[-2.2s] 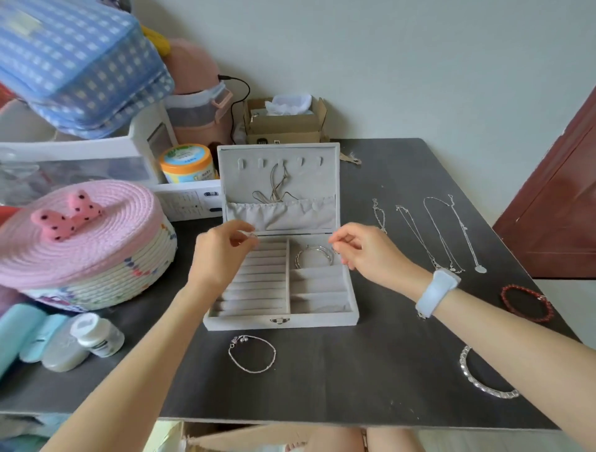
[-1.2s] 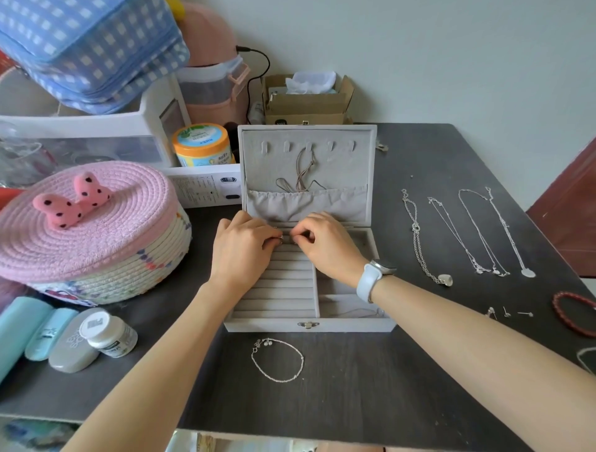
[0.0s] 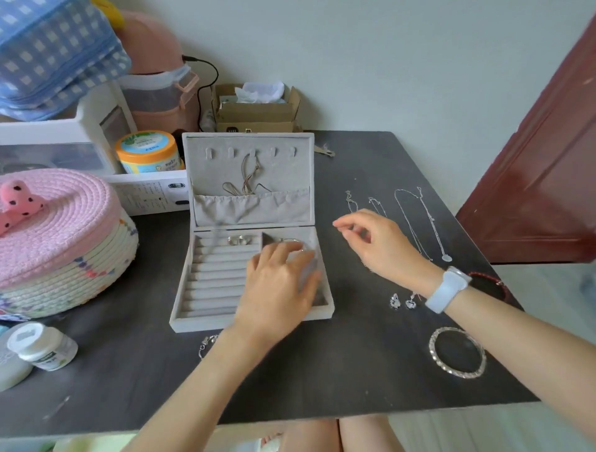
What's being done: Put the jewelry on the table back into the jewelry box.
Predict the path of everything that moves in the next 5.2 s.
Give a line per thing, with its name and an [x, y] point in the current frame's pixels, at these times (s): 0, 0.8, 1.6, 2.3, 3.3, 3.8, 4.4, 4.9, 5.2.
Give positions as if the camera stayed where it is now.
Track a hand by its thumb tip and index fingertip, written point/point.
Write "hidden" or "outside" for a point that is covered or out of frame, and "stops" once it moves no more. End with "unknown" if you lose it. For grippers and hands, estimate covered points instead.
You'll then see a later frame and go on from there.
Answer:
tiny stud earring: [428, 292] [428, 292] [340, 264] [249, 234] [215, 281] [218, 282] [214, 281] [221, 281] [224, 281]
tiny stud earring: hidden hidden [470, 258] [339, 235] [221, 277] [224, 281] [221, 279] [225, 279] [229, 280]
left hand: [313, 271]/[310, 259] [362, 310]/[336, 300] [423, 287]/[425, 292] [249, 232]/[250, 242] [215, 281]/[213, 282] [217, 281]/[217, 281] [210, 280]/[214, 274] [218, 278]/[222, 272] [221, 284]/[226, 278]
right hand: [344, 230]/[330, 224] [439, 288]/[438, 282] [463, 251]/[459, 253] [335, 234]/[335, 234] [218, 269]/[217, 272] [224, 277]/[222, 276] [224, 278]/[219, 277] [228, 276]/[222, 275] [230, 277]/[230, 277]

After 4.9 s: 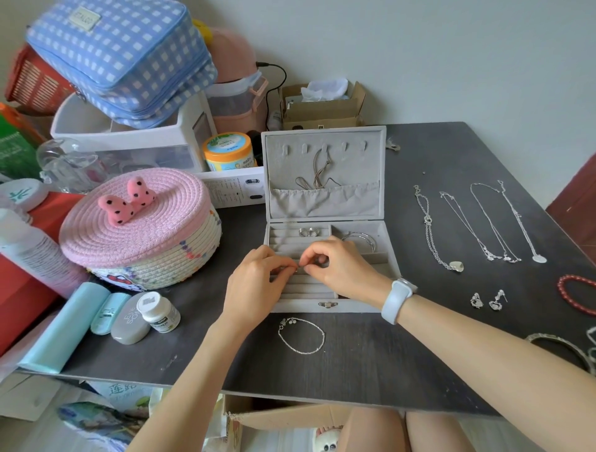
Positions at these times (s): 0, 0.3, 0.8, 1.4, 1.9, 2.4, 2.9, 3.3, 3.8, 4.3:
sparkly silver bangle: [559, 349] [559, 349] [559, 349] [559, 349] [559, 349] [565, 366] [555, 362] [401, 287] [380, 253] [372, 270]
red bead bracelet: [579, 294] [579, 294] [579, 294] [579, 294] [579, 294] [579, 305] [586, 259] [440, 244] [428, 237] [414, 246]
left hand: [293, 265]/[296, 261] [295, 271]/[299, 266] [288, 282]/[293, 275] [305, 280]/[292, 287] [400, 286]/[394, 268] [549, 332]/[534, 315] [529, 317]/[532, 320] [386, 251]/[395, 259] [371, 230]/[375, 233] [363, 254]/[366, 259]
right hand: [302, 264]/[297, 263] [304, 266]/[304, 265] [316, 268]/[300, 272] [383, 273]/[360, 269] [506, 275]/[484, 264] outside/[589, 299] outside [453, 236]/[437, 225] [448, 227]/[433, 217] [432, 234]/[419, 227]

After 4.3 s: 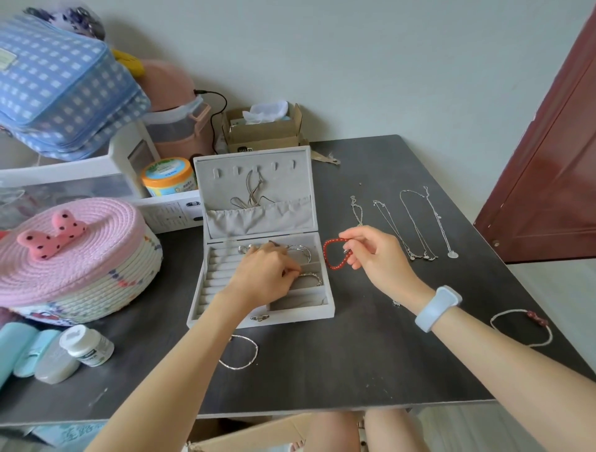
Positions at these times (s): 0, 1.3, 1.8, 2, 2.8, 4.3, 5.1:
red bead bracelet: [338, 253] [296, 278] [302, 278] stops
white cord bracelet with red beads: [521, 328] [521, 328] [521, 328] [521, 328] [464, 307] [309, 266] [295, 266]
left hand: [296, 266]/[301, 269] [283, 287]/[287, 270] [294, 292]/[296, 277] [301, 290]/[300, 270] [314, 299]/[302, 278] [287, 298]/[295, 266] [270, 276]/[273, 251]
right hand: [353, 241]/[339, 235] [311, 266]/[303, 267] [318, 278]/[309, 260] [356, 263]/[345, 247] [463, 293]/[460, 298] [313, 260]/[301, 260] [303, 258]/[294, 260]

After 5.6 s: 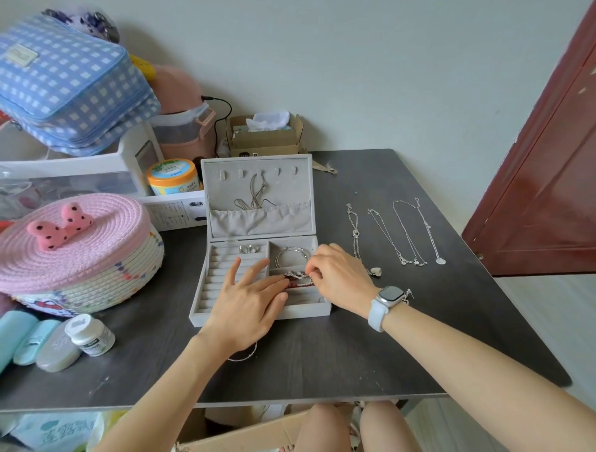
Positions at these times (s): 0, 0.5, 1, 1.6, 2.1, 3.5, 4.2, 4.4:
silver necklace with heart pendant: [356, 238] [356, 238] [355, 241] [352, 191] [241, 166] [216, 180] [221, 182] [223, 185]
left hand: [285, 288]/[286, 287] [289, 274]/[291, 267] [314, 266]/[305, 242] [310, 265]/[302, 241] [228, 215]/[227, 195] [218, 227]/[225, 220] [225, 243]/[225, 224] [224, 245]/[226, 223]
right hand: [312, 264]/[306, 267] [337, 248]/[330, 248] [353, 223]/[359, 226] [351, 157]/[345, 154] [246, 116]/[237, 110] [218, 161]/[211, 164] [227, 164]/[227, 166] [232, 173]/[233, 175]

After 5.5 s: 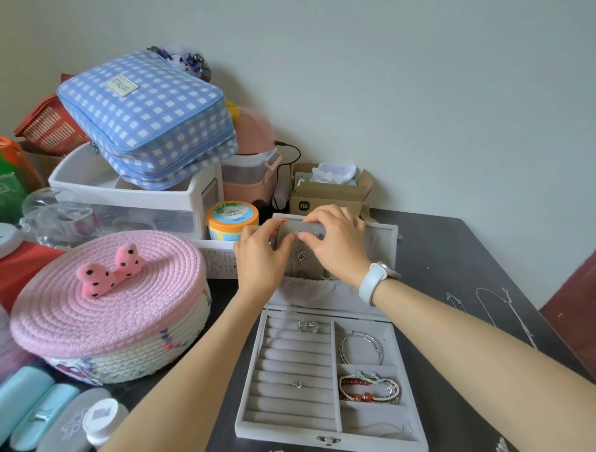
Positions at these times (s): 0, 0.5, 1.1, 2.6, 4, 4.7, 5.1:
thin silver necklace with small pendant: [455, 302] [455, 302] [455, 302] [494, 326] [367, 291] [344, 337] [366, 311]
left hand: [292, 233]/[283, 219] [292, 231]/[292, 231] [355, 285]/[352, 239] [469, 350]/[444, 314] [335, 299]/[350, 307] [375, 291]/[374, 318] [347, 276]/[347, 303]
right hand: [298, 229]/[302, 220] [300, 230]/[302, 219] [389, 274]/[389, 240] [491, 273]/[496, 281] [395, 254]/[385, 251] [365, 357]/[346, 327] [391, 334]/[388, 345]

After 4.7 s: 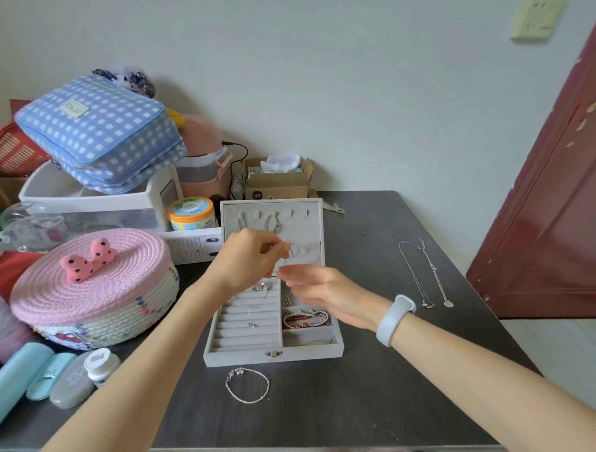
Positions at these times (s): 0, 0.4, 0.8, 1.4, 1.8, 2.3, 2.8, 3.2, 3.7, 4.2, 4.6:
thin silver necklace with small pendant: [272, 277] [287, 256] [266, 214] [252, 197] [258, 209] [254, 218] [257, 230] stops
left hand: [286, 240]/[287, 258] [268, 233]/[271, 252] [243, 234]/[252, 246] [238, 228]/[241, 228] [251, 253]/[252, 256] [252, 266]/[251, 257] [254, 275]/[252, 257] [255, 274]/[253, 258] [254, 276]/[253, 259] [268, 277]/[265, 251] [386, 276]/[379, 250]
right hand: [289, 289]/[275, 272] [305, 270]/[301, 275] [287, 190]/[286, 195] [256, 169]/[253, 177] [257, 175]/[255, 181] [252, 186]/[249, 191] [255, 202]/[256, 208] [252, 199]/[257, 198] [264, 202]/[262, 205] [314, 243]/[309, 227] [424, 257]/[418, 241]

